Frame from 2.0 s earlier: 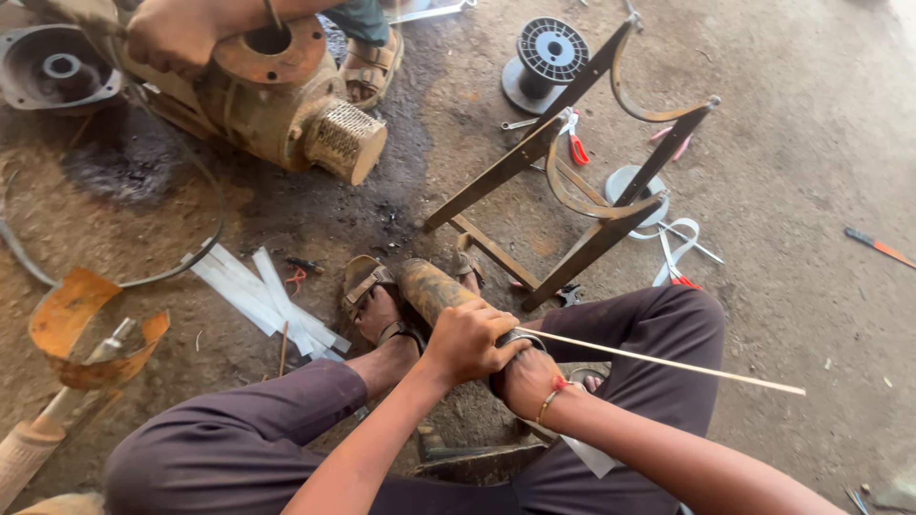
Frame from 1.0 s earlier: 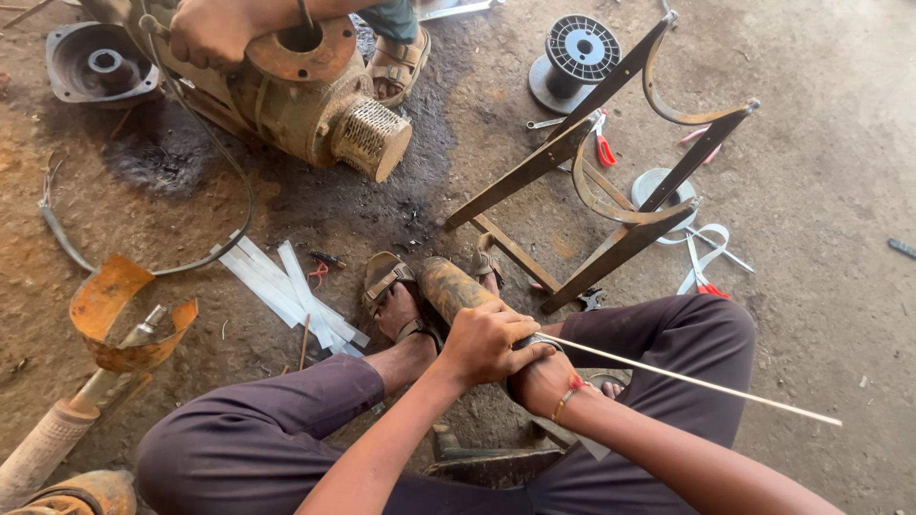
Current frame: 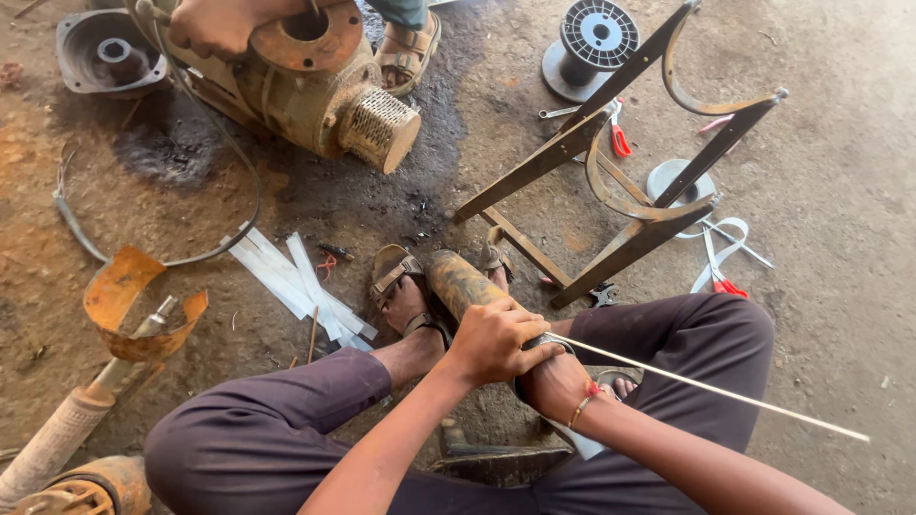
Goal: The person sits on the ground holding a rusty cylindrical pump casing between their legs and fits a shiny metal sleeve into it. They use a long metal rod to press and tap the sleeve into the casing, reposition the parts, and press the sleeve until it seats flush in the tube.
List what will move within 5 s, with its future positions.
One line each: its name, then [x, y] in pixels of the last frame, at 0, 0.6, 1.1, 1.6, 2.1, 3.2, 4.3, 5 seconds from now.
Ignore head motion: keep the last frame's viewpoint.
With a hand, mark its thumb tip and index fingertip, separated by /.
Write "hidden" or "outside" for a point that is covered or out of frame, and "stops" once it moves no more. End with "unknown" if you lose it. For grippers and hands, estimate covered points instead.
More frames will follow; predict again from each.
rusty cylindrical pump casing: [481, 303] [461, 312] [479, 312] [484, 308] [482, 311] [482, 301] [481, 304] [475, 303]
long thin rod: [701, 385] [681, 396] [700, 397] [706, 393] [707, 395] [709, 389] [708, 395] [702, 398]
translucent white strip: [581, 442] [556, 437] hidden hidden hidden hidden hidden hidden
left hand: [559, 352]/[547, 330] [541, 361]/[530, 342] [556, 362]/[546, 339] [561, 358]/[550, 337] [561, 361]/[548, 338] [560, 353]/[547, 333] [558, 355]/[545, 340] [555, 359]/[542, 342]

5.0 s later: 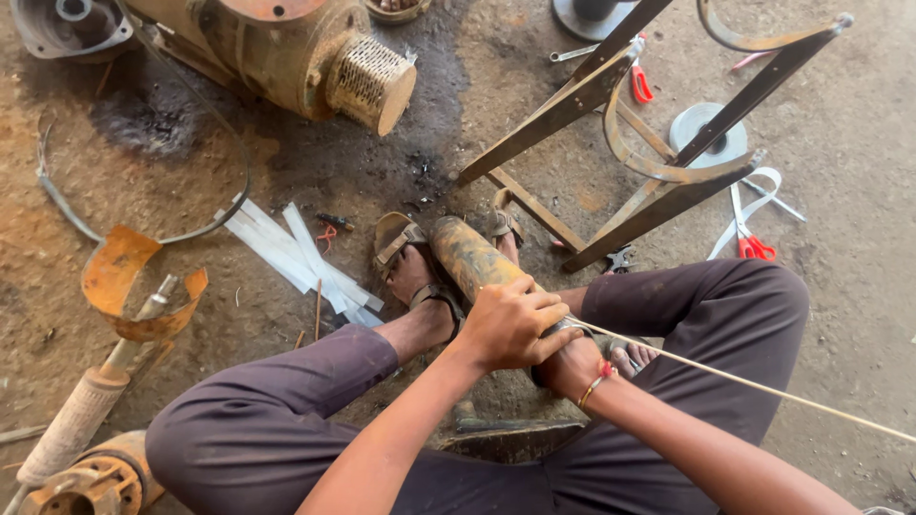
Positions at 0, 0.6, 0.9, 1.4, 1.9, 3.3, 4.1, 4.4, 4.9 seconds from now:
right hand: [542, 361]/[546, 352] [540, 356]/[541, 346] [540, 352]/[539, 340] [542, 353]/[542, 339] [543, 351]/[544, 339] [540, 350]/[539, 334] [545, 351]/[545, 336] stops

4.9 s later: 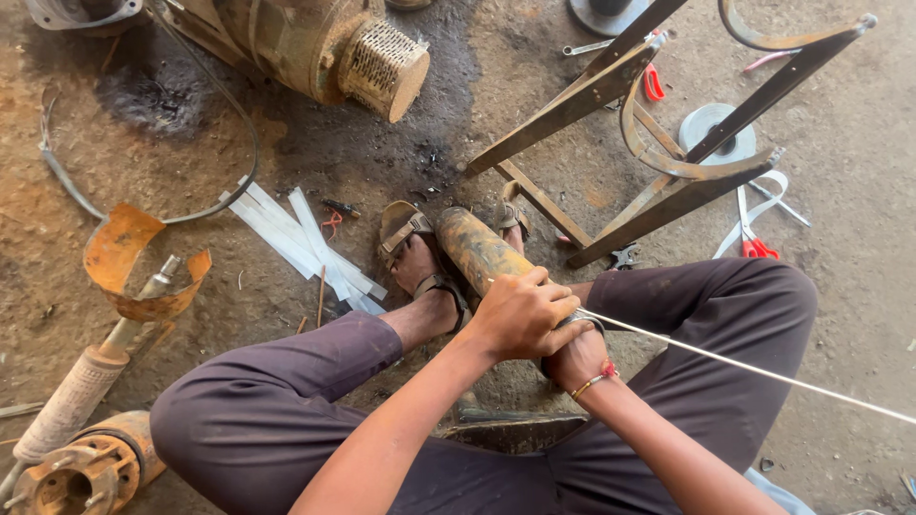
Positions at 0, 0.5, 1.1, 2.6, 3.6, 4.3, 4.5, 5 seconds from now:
rusty cylindrical pump casing: [495, 266] [496, 268] [517, 276] [512, 292] [506, 286] [504, 288] [502, 288] [495, 287]
long thin rod: [750, 368] [750, 368] [741, 293] [724, 419] [642, 427] [593, 386] [600, 390] [623, 414]
right hand: [548, 339]/[548, 328] [555, 359]/[556, 354] [662, 320]/[651, 306] [691, 383]/[692, 391] [561, 372]/[567, 345] [583, 381]/[562, 357] [612, 371]/[564, 348] [563, 352]/[568, 352]

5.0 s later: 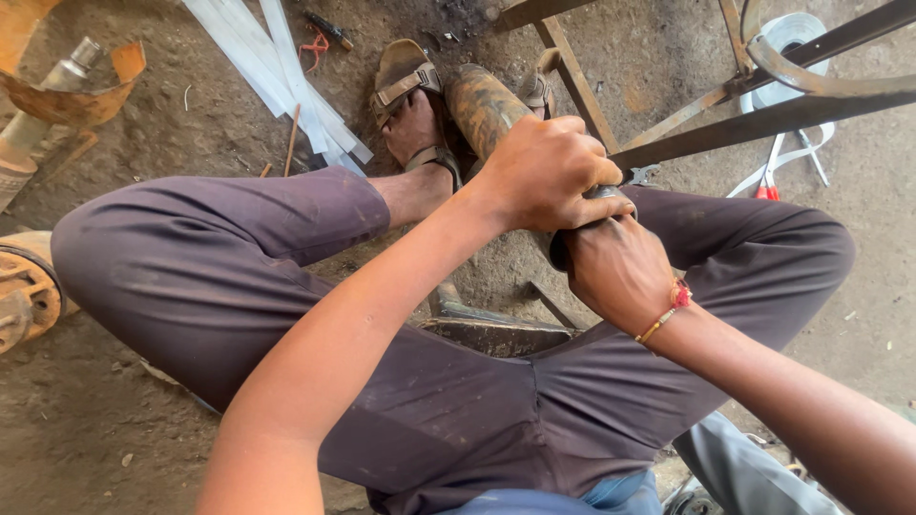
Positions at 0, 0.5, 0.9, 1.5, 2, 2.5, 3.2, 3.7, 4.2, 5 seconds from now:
rusty cylindrical pump casing: [522, 157] [516, 154] [515, 153] [501, 155] [485, 167] [487, 160] [486, 154] [487, 146] [488, 154] [515, 139]
long thin rod: [626, 325] [635, 348] [630, 349] [638, 309] hidden hidden hidden hidden [613, 302] [615, 324]
left hand: [624, 212]/[603, 186] [623, 217]/[598, 189] [624, 214]/[600, 190] [621, 222]/[607, 186] [608, 227]/[589, 198] [608, 223]/[592, 190] [607, 220]/[591, 187] [610, 214]/[596, 180] [608, 219]/[595, 186] [628, 209]/[614, 187]
right hand: [578, 250]/[582, 251] [566, 247]/[575, 245] [564, 241]/[571, 232] [570, 227]/[572, 222] [543, 189]/[534, 170] [554, 210]/[548, 191] [550, 215]/[546, 193] [545, 207]/[542, 183] [555, 228]/[562, 222] [554, 233]/[565, 232]

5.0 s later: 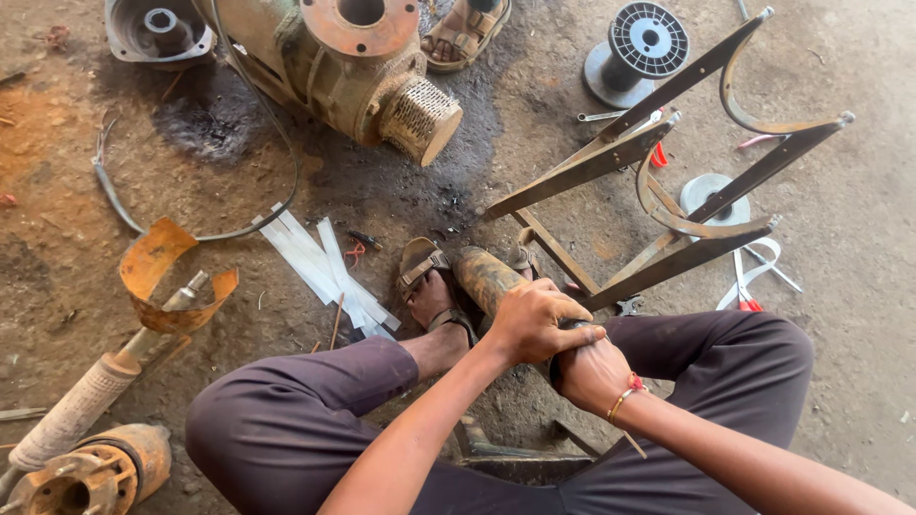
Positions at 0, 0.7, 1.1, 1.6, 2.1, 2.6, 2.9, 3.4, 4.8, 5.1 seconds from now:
long thin rod: [633, 442] [638, 442] [640, 444] [639, 438] [643, 432] stops

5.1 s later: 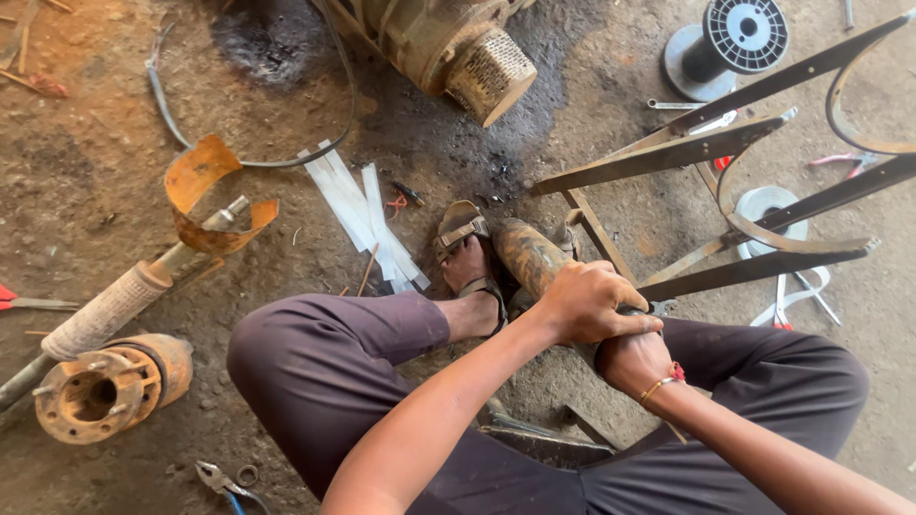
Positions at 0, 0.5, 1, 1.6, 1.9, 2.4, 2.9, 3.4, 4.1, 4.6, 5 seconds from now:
rusty cylindrical pump casing: [552, 276] [551, 277] [554, 285] [576, 305] [602, 310] [613, 319] [600, 348] [592, 337] [563, 287] [546, 282] [551, 288]
long thin rod: [677, 432] [672, 432] [667, 423] [695, 441] [718, 455] [720, 490] [672, 364] [627, 246] [563, 175] [540, 167] [542, 177]
left hand: [655, 331]/[639, 310] [655, 333]/[641, 312] [651, 338]/[638, 317] [661, 341]/[646, 326] [665, 343]/[653, 326] [665, 350]/[649, 326] [655, 370]/[614, 342] [628, 352]/[600, 316] [554, 343]/[549, 347] [513, 355]/[510, 355] [529, 335]/[521, 342]
right hand: [608, 349]/[614, 349] [606, 347]/[610, 344] [599, 348]/[603, 341] [634, 385]/[638, 380] [693, 446]/[685, 412] outside outside [617, 348]/[616, 316] [572, 305]/[573, 264] [553, 321]/[554, 278] [539, 327]/[551, 289]

